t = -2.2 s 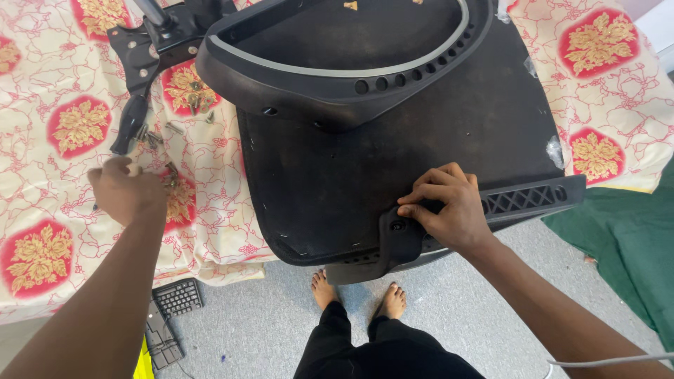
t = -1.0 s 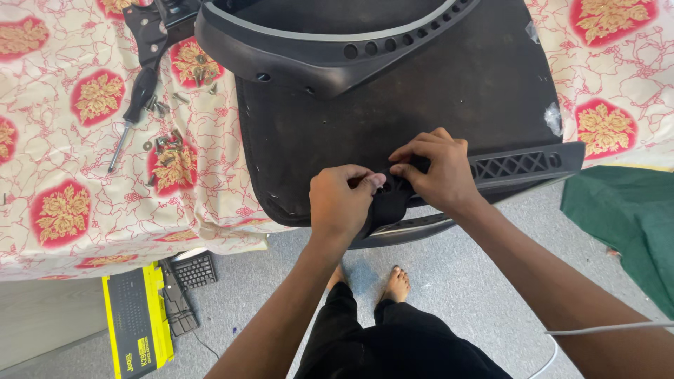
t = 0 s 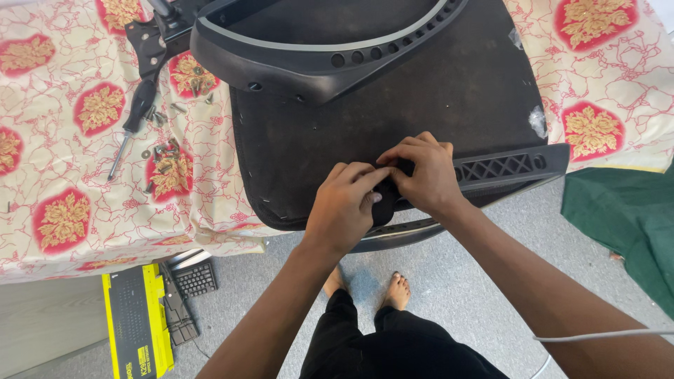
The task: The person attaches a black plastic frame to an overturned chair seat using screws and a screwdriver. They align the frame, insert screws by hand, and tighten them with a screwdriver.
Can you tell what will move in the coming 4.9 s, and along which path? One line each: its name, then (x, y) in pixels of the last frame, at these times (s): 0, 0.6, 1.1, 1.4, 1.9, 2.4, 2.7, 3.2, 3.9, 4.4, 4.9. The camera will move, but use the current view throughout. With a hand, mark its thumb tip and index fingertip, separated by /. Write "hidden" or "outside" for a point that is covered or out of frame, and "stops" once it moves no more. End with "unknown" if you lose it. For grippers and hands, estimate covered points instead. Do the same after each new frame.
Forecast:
black plastic armrest frame with lattice bar: (451, 189) (452, 189) (453, 191) (453, 190) (451, 189) (449, 189) (448, 189) (443, 190) (438, 195) (442, 188) (451, 189)
left hand: (378, 192)/(387, 175) (363, 199)/(378, 190) (379, 190)/(368, 194) (371, 200)/(383, 194) (376, 193)/(378, 190) (377, 191)/(368, 191) (355, 200)/(378, 176) (230, 167)/(228, 153) (159, 156)/(158, 152) (375, 153)/(372, 149) (417, 149)/(410, 153)
right hand: (385, 170)/(383, 164) (381, 172)/(383, 166) (380, 172)/(383, 167) (382, 173)/(383, 167) (381, 173)/(383, 168) (381, 172)/(383, 167) (380, 172)/(384, 167) (381, 172)/(384, 169) (389, 176)/(390, 171) (384, 180)/(390, 146) (404, 157)/(404, 149)

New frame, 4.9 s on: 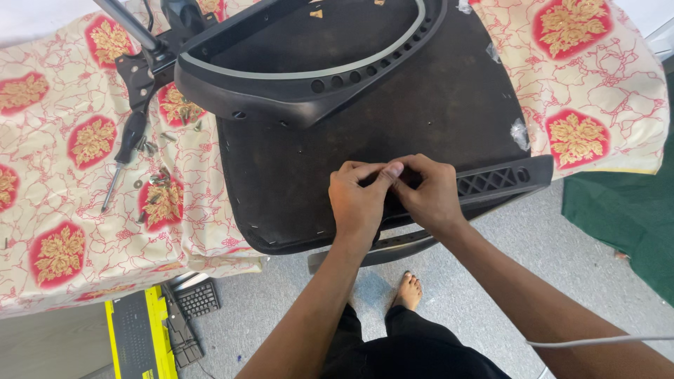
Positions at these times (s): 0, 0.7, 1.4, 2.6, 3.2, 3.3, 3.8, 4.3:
silver screw: (398, 168) (434, 155) (445, 188) (443, 180) (442, 182) (442, 180) (440, 181) (441, 191)
left hand: (401, 166)/(394, 170) (413, 213)/(393, 182) stops
right hand: (389, 174)/(389, 165) (445, 160)/(437, 153) (447, 189)/(446, 179) (433, 179)/(457, 190) (430, 180)/(454, 191) (429, 179)/(452, 191) (452, 186)/(455, 171) (444, 195)/(445, 185)

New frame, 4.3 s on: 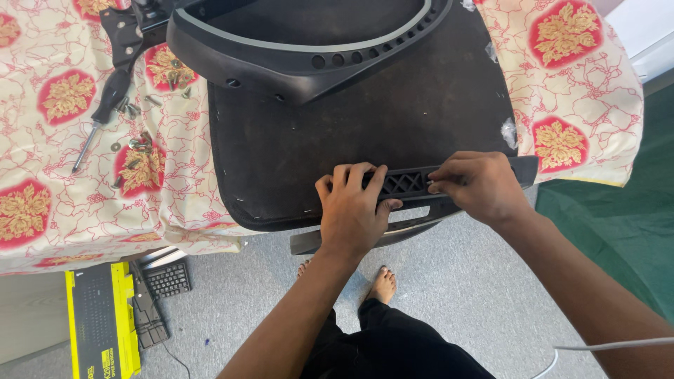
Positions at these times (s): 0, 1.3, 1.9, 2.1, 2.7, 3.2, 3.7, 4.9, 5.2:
right hand: (432, 186)/(434, 177) (424, 182)/(438, 178) (428, 183)/(429, 175) (413, 174)/(433, 173) (425, 178)/(433, 172) (431, 182)/(433, 165) (420, 166)/(446, 176) (508, 135)/(497, 145) (510, 137)/(499, 145)

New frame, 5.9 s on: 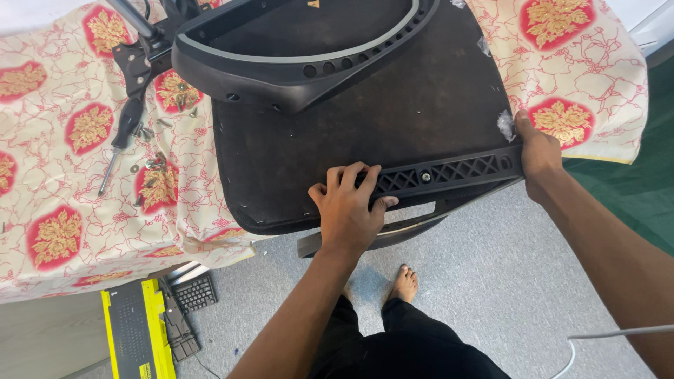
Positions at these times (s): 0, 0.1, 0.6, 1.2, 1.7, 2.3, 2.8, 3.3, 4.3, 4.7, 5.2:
black plastic armrest frame with lattice bar: (415, 192) (415, 192) (415, 189) (403, 203) (403, 203) (403, 203) (403, 203) (403, 203) (403, 203) (403, 203) (419, 195)
silver screw: hidden hidden hidden hidden hidden hidden (154, 174) (146, 175) (280, 166) (361, 160) (494, 167)
left hand: (396, 199)/(377, 172) (396, 199)/(376, 171) (398, 201)/(376, 169) (189, 170)/(181, 162) (165, 156)/(161, 150) (189, 122)/(189, 103) (160, 180)/(157, 166) (162, 173)/(163, 166) (264, 148)/(264, 146) (365, 168)/(364, 170) (447, 190)/(449, 158)
right hand: (523, 112)/(510, 130) (522, 114)/(511, 130) (536, 105)/(551, 101) (369, 155)/(381, 136) (305, 161)/(320, 143) (305, 151)/(323, 136) (301, 145)/(315, 135) (298, 149)/(313, 139) (283, 170)/(288, 137) (358, 172)/(358, 146) (503, 173)/(508, 164)

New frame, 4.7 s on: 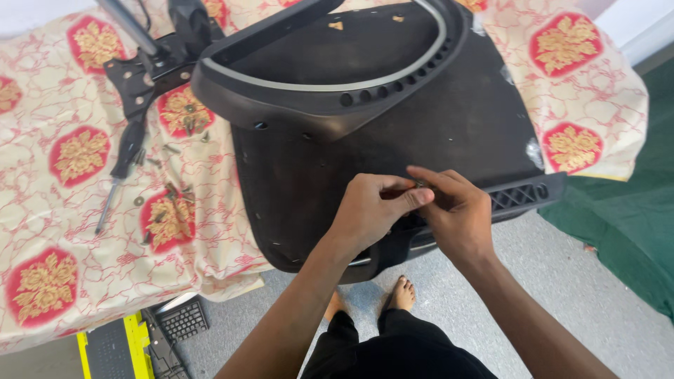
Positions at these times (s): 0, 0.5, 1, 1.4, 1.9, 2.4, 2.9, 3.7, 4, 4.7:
black plastic armrest frame with lattice bar: (448, 226) (459, 213) (442, 215) (440, 212) (439, 213) (441, 213) (443, 208) (436, 209) stops
silver screw: (419, 184) (537, 186) (543, 186) (539, 180) (536, 176) hidden hidden hidden hidden hidden
left hand: (430, 194)/(420, 194) (497, 210)/(498, 179) (529, 206)/(522, 168) stops
right hand: (414, 196)/(412, 170) (548, 192)/(549, 182) (550, 187)/(552, 177) (541, 183)/(545, 175) (535, 176)/(551, 176) (527, 174)/(553, 187) (553, 189)/(557, 178) (542, 187)/(547, 176) (521, 173)/(549, 189) (527, 170)/(552, 190)

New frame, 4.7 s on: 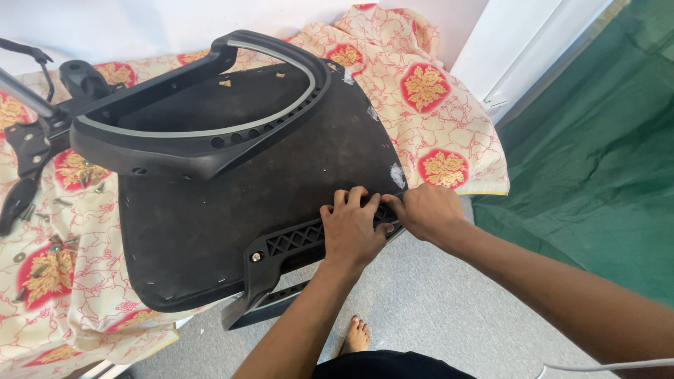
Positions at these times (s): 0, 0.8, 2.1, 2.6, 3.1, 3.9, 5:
black plastic armrest frame with lattice bar: (321, 242) (322, 243) (324, 242) (328, 243) (326, 247) (315, 249) (333, 255)
left hand: (389, 230)/(375, 198) (388, 229)/(375, 197) (393, 229)/(378, 198) (395, 230)/(381, 198) (394, 234)/(379, 201) (396, 233)/(372, 202) (110, 226)/(100, 219)
right hand: (386, 199)/(415, 214) (385, 198)/(412, 210) (386, 206)/(409, 203) (402, 209)/(411, 197) (407, 217)/(407, 202) (397, 212)/(410, 209) (291, 220)/(299, 193)

